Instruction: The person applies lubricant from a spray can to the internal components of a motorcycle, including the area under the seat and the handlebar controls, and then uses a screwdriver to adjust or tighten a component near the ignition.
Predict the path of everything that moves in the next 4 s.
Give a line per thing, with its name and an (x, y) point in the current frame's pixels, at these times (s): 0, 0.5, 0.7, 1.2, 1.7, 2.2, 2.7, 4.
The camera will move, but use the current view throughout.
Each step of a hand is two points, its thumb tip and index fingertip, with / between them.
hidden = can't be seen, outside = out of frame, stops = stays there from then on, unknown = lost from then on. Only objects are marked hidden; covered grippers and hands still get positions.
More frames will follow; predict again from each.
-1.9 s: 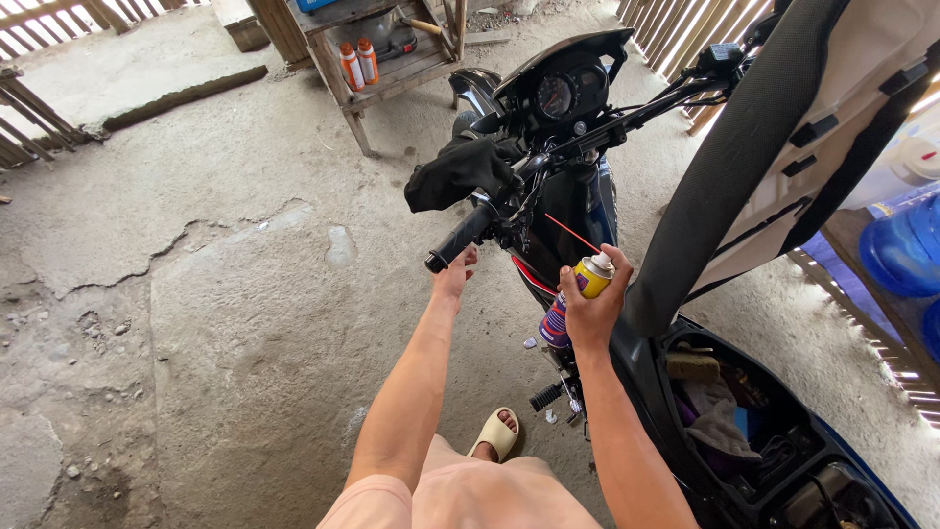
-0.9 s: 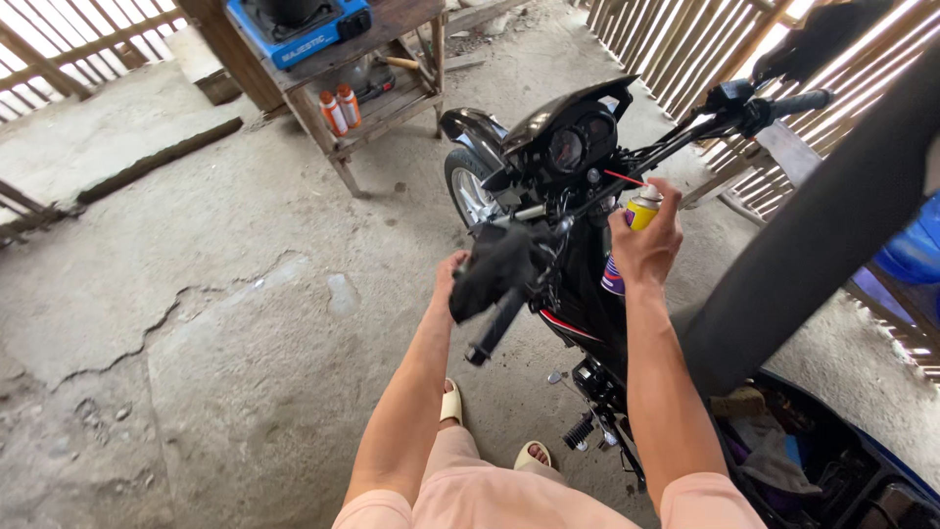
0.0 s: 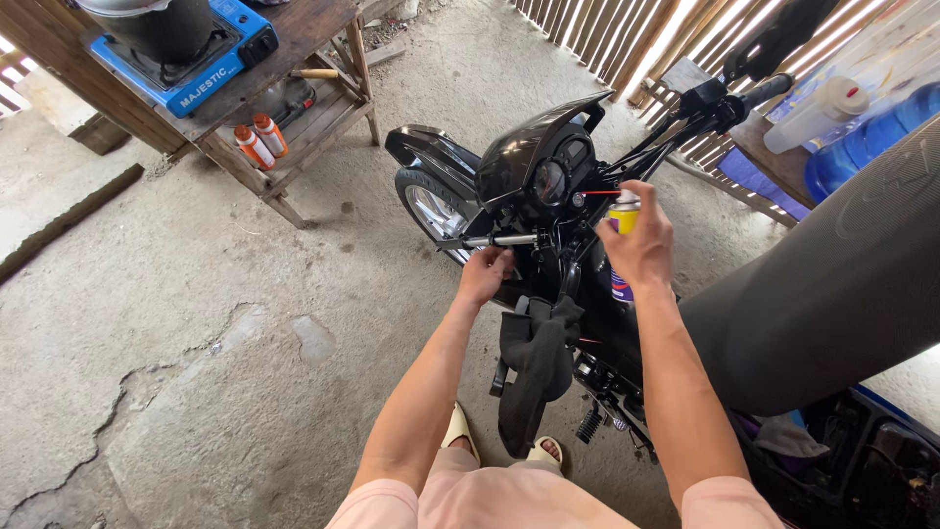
purple and yellow spray can: (624, 247) (663, 278) (654, 270) (644, 265) (636, 257) (628, 255) (629, 256) (664, 279)
left hand: (511, 248)/(513, 259) (561, 238)/(579, 207) (588, 214)/(585, 207) (579, 211)/(584, 198) (577, 212)/(590, 193) (576, 213)/(591, 192) (577, 213)/(592, 193) (583, 214)/(586, 204)
right hand: (605, 221)/(628, 188) (659, 247)/(698, 227) (644, 244)/(680, 221) (633, 239)/(664, 211) (621, 233)/(648, 209) (616, 233)/(645, 208) (617, 233)/(647, 207) (652, 252)/(687, 231)

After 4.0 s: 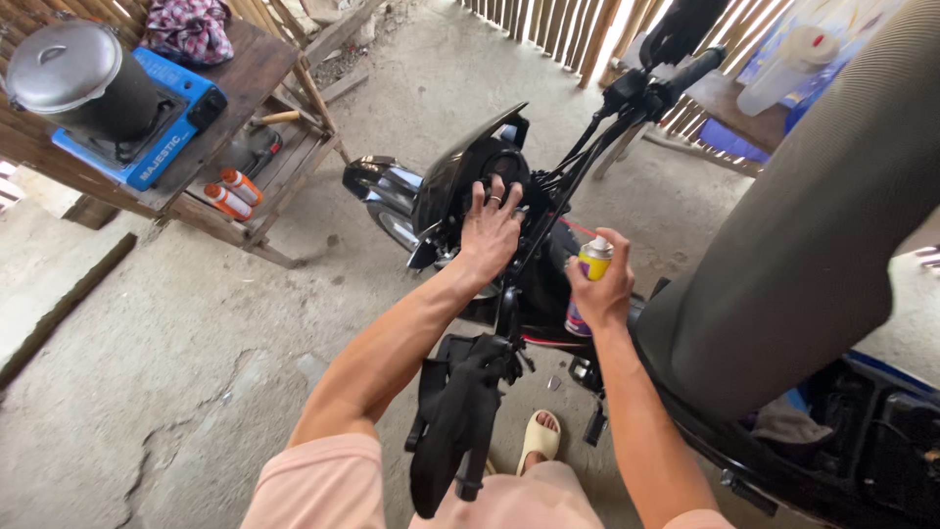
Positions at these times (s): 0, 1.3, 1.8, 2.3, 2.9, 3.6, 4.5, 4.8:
purple and yellow spray can: (587, 285) (599, 289) (585, 286) (583, 303) (580, 302) (587, 325) (574, 367) (579, 415)
left hand: (508, 225)/(512, 214) (476, 287)/(469, 282) (488, 287)/(483, 278) (459, 238)/(496, 248) (463, 274)/(473, 274) (450, 229)/(457, 238) (470, 267)/(470, 262) (417, 273)/(468, 272)
right hand: (574, 258)/(602, 233) (584, 256)/(623, 231) (571, 253)/(609, 225) (578, 268)/(618, 242) (569, 268)/(603, 233) (565, 297)/(595, 256) (570, 331)/(614, 311) (584, 380)/(629, 365)

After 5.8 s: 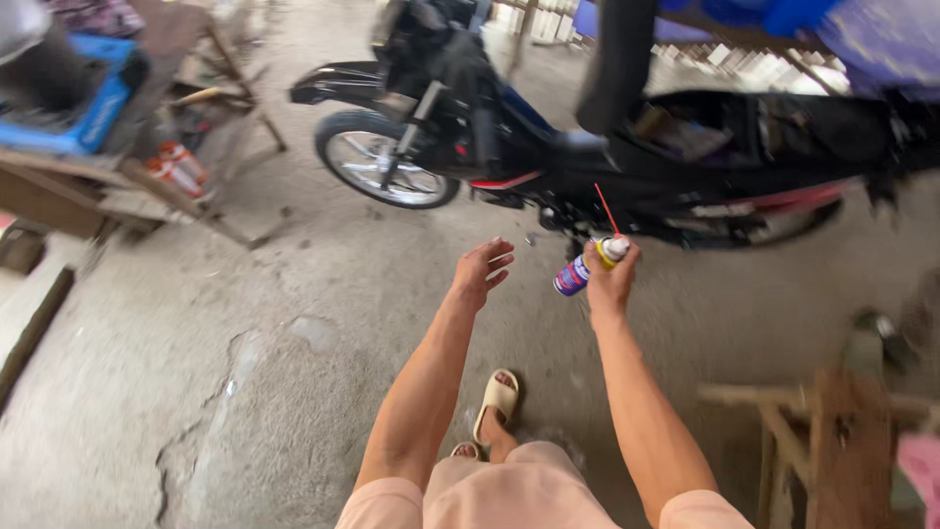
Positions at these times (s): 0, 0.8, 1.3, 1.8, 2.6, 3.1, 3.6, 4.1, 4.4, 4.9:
purple and yellow spray can: (589, 266) (801, 372) (833, 230) (821, 128) (821, 97) (820, 72) stops
grey and purple cloth: (687, 138) (687, 138) (687, 138) (698, 122) (794, 70) (742, 147) (766, 129) (801, 277) (803, 361) (795, 482)
left hand: (496, 241)/(505, 245) (723, 323)/(707, 302) (733, 224)/(721, 210) (731, 142)/(716, 127) (793, 50)/(804, 44) (717, 114)/(710, 110) (767, 105)/(769, 97) (819, 254)/(810, 249) (828, 361)/(802, 328) (814, 469)/(793, 463)
right hand: (589, 245)/(616, 236) (797, 356)/(844, 360) (843, 221)/(872, 201) (836, 121)/(860, 118) (784, 74)/(760, 69) (792, 112)/(772, 105) (792, 97)/(769, 95) (870, 240)/(859, 244) (917, 356)/(911, 359) (888, 508)/(881, 522)

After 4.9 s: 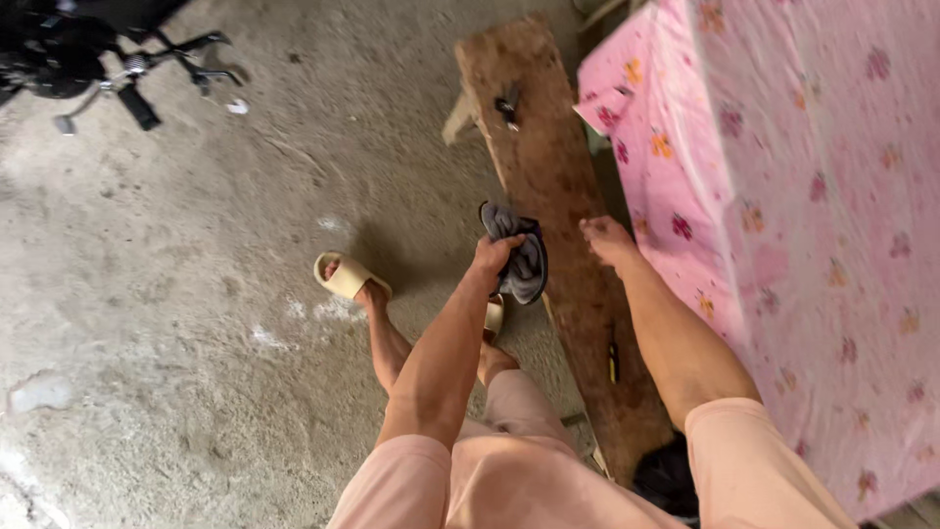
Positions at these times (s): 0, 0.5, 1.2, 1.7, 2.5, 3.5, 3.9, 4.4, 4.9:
grey and purple cloth: (517, 254) (551, 297) (555, 292) (562, 293) (325, 231) outside outside outside outside
black and yellow screwdriver: (613, 357) (613, 357) hidden hidden hidden outside outside outside outside
left hand: (519, 235)/(513, 234) (565, 288)/(555, 281) (571, 289)/(562, 277) (577, 295)/(566, 284) (322, 218)/(316, 217) outside outside outside outside
right hand: (577, 222)/(585, 229) (599, 316)/(615, 312) (597, 315)/(602, 313) (602, 327)/(603, 332) (329, 224)/(317, 213) outside outside outside outside

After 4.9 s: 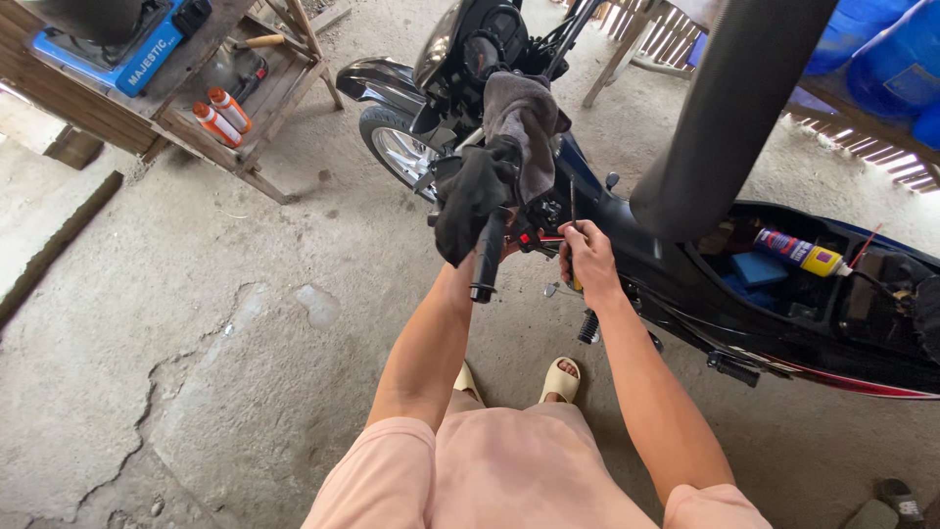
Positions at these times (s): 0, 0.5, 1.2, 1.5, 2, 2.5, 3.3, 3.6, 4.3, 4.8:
black and yellow screwdriver: (574, 242) (588, 262) (621, 230) (594, 196) (589, 156) (590, 178) (592, 191) (602, 189) (621, 231) (606, 231)
black switch housing with red button: (529, 231) (552, 216) (563, 222) (555, 222) (543, 229) (549, 229) (567, 218) (575, 211) (568, 197) (557, 215)
left hand: (501, 187)/(514, 190) (531, 201)/(557, 204) (547, 211)/(558, 204) (531, 206)/(549, 206) (530, 203)/(554, 220) (526, 199)/(565, 210) (584, 251)/(561, 208) (585, 229)/(552, 202) (596, 210)/(560, 191) (538, 218)/(517, 203)
right hand: (568, 229)/(559, 235) (581, 263)/(569, 270) (602, 239)/(604, 240) (572, 212)/(586, 198) (565, 169)/(580, 156) (566, 208)/(573, 185) (573, 193)/(586, 197) (589, 185)/(590, 206) (625, 243)/(622, 236) (604, 243)/(604, 230)

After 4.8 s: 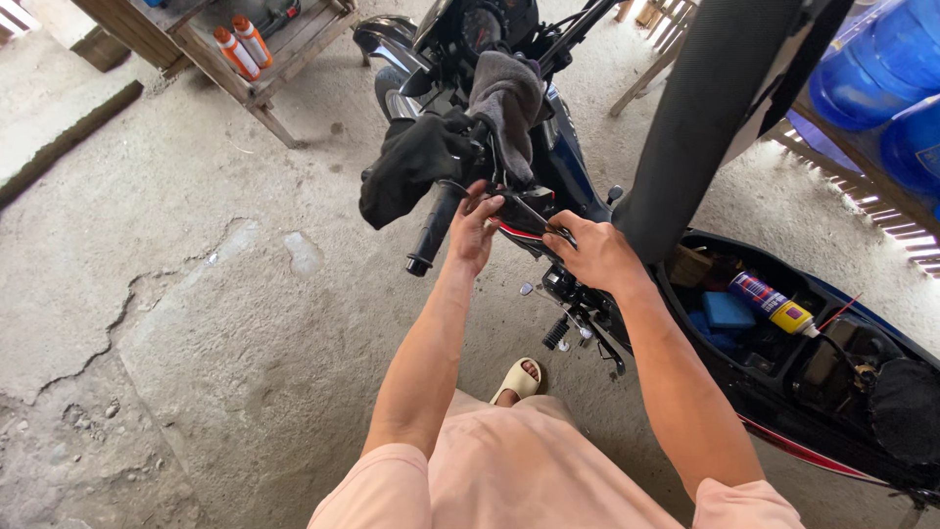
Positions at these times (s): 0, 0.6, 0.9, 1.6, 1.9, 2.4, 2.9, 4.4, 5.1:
black and yellow screwdriver: (552, 226) (549, 234) (543, 232) (551, 231) (561, 230) (544, 223) (541, 229) (542, 243) (530, 218)
left hand: (498, 201)/(486, 182) (499, 188)/(500, 199) (497, 182)/(495, 197) (484, 170)/(491, 179) (507, 193)/(502, 193) (496, 181)/(499, 192) (488, 180)/(498, 187) stops
right hand: (544, 237)/(554, 226) (542, 245)/(553, 234) (537, 242)/(547, 231) (546, 237)/(551, 232) (556, 237)/(562, 232) (541, 233)/(547, 226) (535, 233)/(539, 228) (538, 227)/(519, 243) (530, 222)/(524, 234)

